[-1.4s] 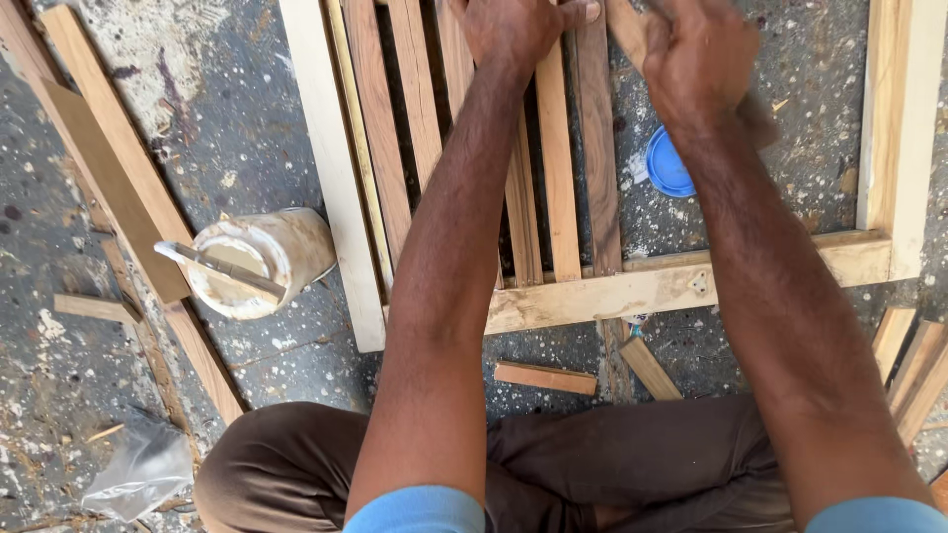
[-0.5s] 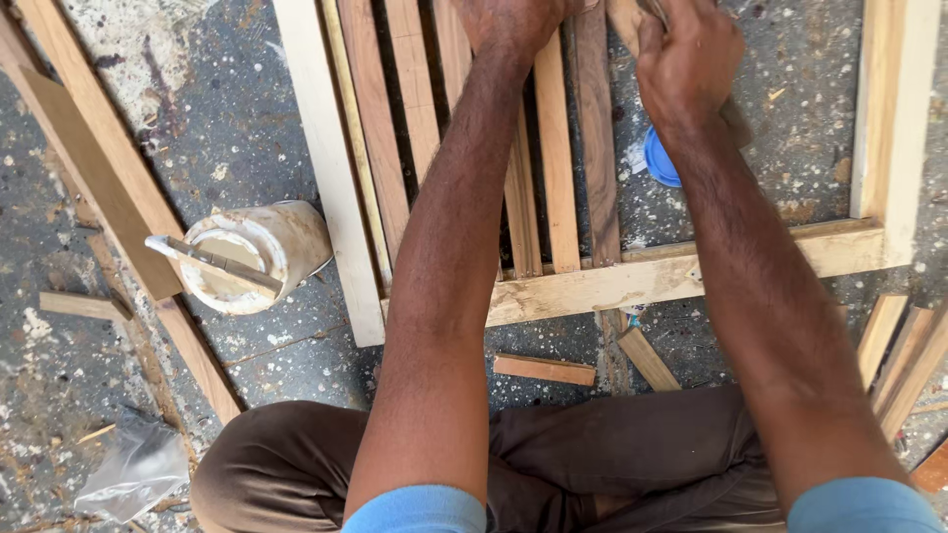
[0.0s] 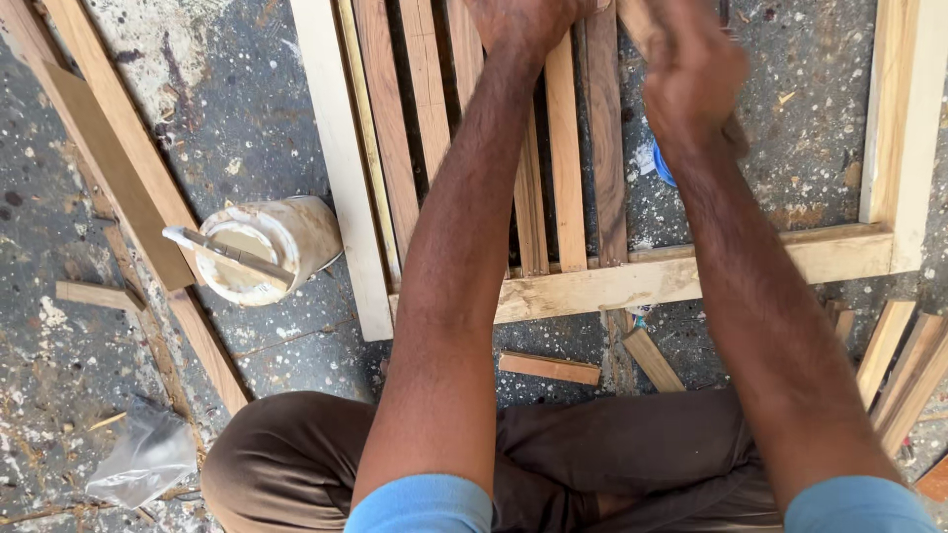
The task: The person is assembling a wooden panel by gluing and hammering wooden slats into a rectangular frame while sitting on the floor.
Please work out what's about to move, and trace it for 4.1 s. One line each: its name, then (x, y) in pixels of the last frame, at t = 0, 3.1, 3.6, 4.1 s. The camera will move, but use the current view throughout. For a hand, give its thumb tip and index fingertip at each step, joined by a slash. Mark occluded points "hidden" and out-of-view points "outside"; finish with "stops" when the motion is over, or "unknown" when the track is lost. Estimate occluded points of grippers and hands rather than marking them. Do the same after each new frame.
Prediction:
hammer with wooden handle: (696, 67) (856, 288) hidden hidden
right hand: (664, 17)/outside (890, 197)/(895, 206) (897, 299)/(894, 305) (875, 286)/(869, 292)

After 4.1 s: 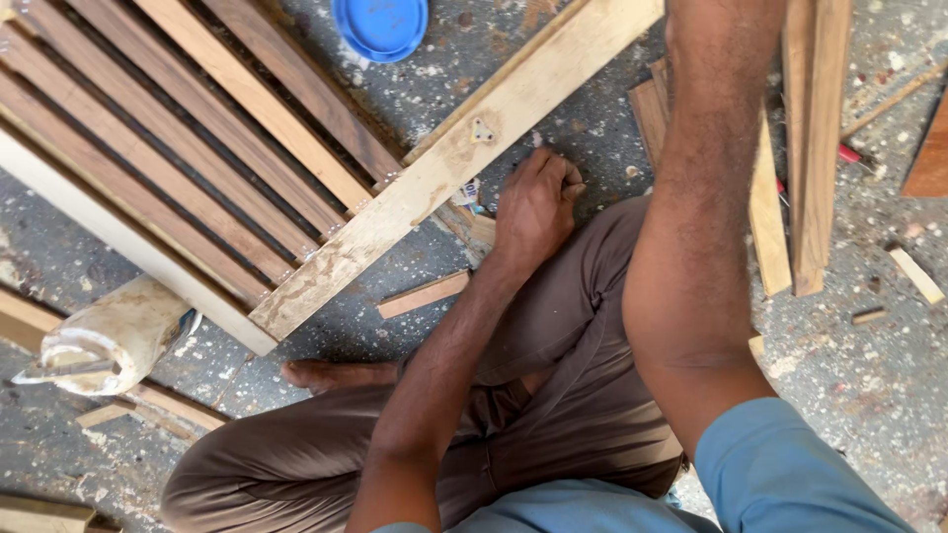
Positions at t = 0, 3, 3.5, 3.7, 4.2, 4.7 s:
left hand: (575, 184)/(567, 184) outside outside outside outside outside
right hand: outside/(715, 6) outside outside outside outside outside

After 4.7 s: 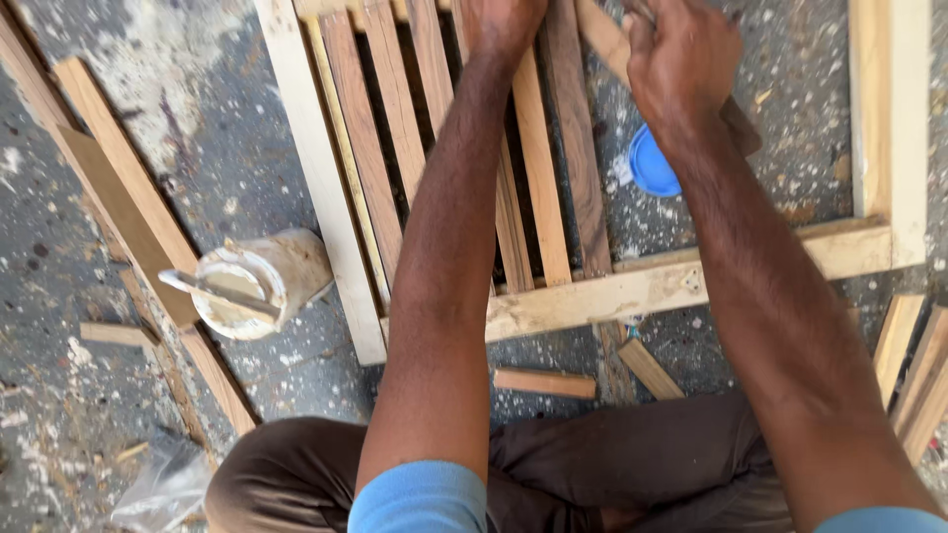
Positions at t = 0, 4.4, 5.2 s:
hammer with wooden handle: (674, 52) (818, 337) (788, 344)
left hand: outside (609, 34)/(630, 27) (611, 331)/(606, 267)
right hand: (635, 17)/outside (841, 357)/(833, 321) (819, 260)/(826, 234)

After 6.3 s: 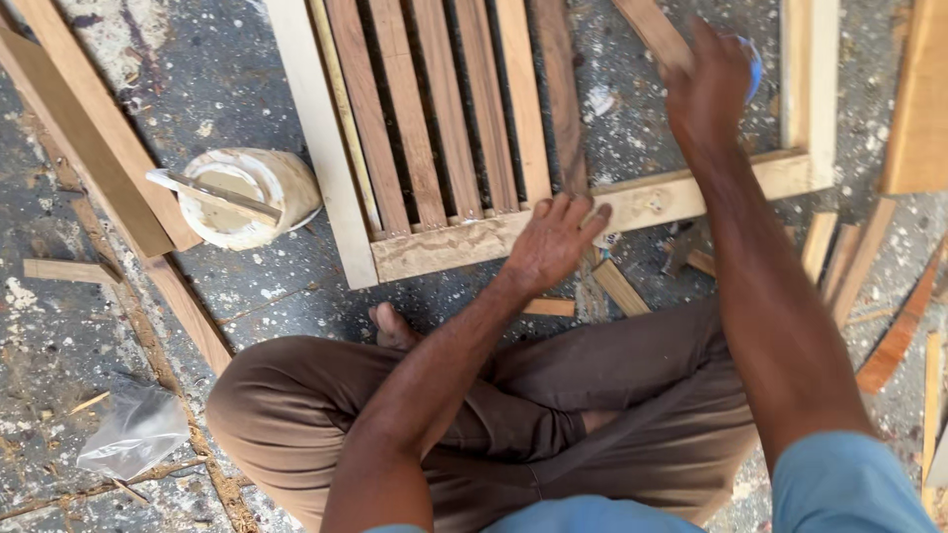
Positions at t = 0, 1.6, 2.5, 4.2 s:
short wooden spacer block: (653, 33) (625, 329) (632, 277) (555, 289)
round blue plastic lid: (745, 70) hidden (795, 152) (795, 152)
left hand: (575, 235)/(605, 206) (673, 463)/(611, 409) (590, 281)/(601, 238) (633, 303)/(623, 280)

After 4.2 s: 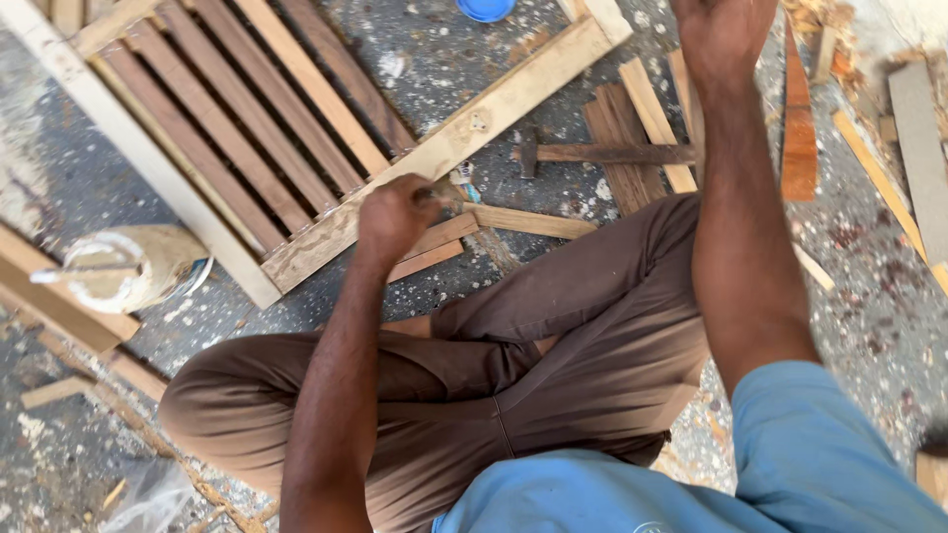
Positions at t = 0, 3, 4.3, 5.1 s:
long brown wooden slat: hidden (418, 260) (316, 237) (328, 207)
left hand: (448, 202)/(433, 189) (360, 249)/(378, 247) (277, 276)/(310, 220) (315, 243)/(282, 236)
right hand: outside/(695, 0) (419, 269)/(426, 270) (421, 309)/(395, 287) (425, 262)/(412, 230)

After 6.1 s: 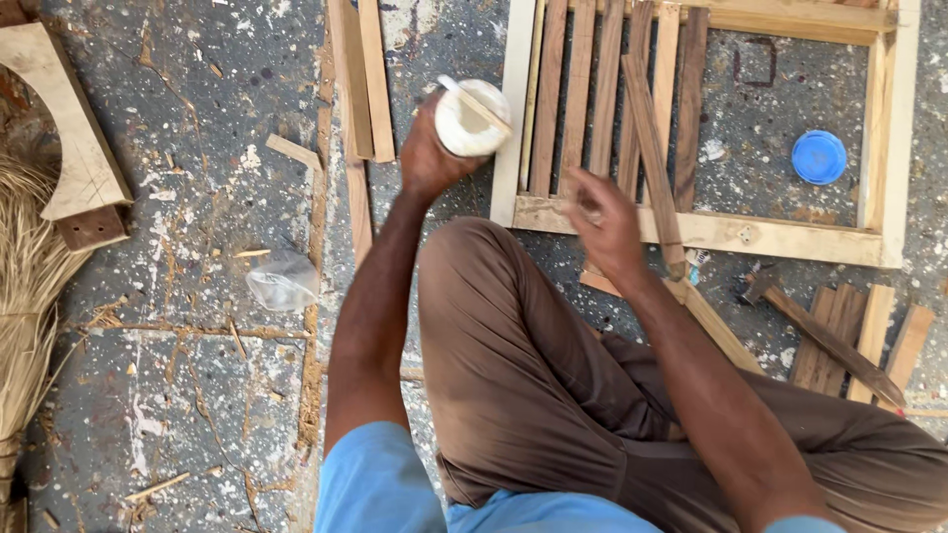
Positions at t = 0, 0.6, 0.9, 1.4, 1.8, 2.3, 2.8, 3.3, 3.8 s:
white glue jar: (471, 121) (510, 120) (614, 146) (632, 171) (633, 176) (627, 172) (614, 158) (486, 104) (511, 136)
thin wooden glue stick: (476, 105) (607, 166) (682, 204) (674, 198) (663, 188) (637, 202) (686, 187) (797, 240) (820, 252)
left hand: (492, 160)/(441, 87) (512, 165)/(491, 75) (594, 197)/(627, 105) (617, 223)/(650, 134) (617, 224)/(652, 139) (605, 223)/(649, 142) (606, 203)/(610, 114) (510, 149)/(462, 76) (542, 129)/(533, 111)
right hand: (566, 207)/(574, 173) (657, 198)/(665, 171) (714, 242)/(732, 223) (718, 239)/(728, 219) (703, 224)/(714, 207) (662, 213)/(671, 198) (765, 215)/(761, 205) (858, 269)/(852, 263) (872, 291)/(867, 274)

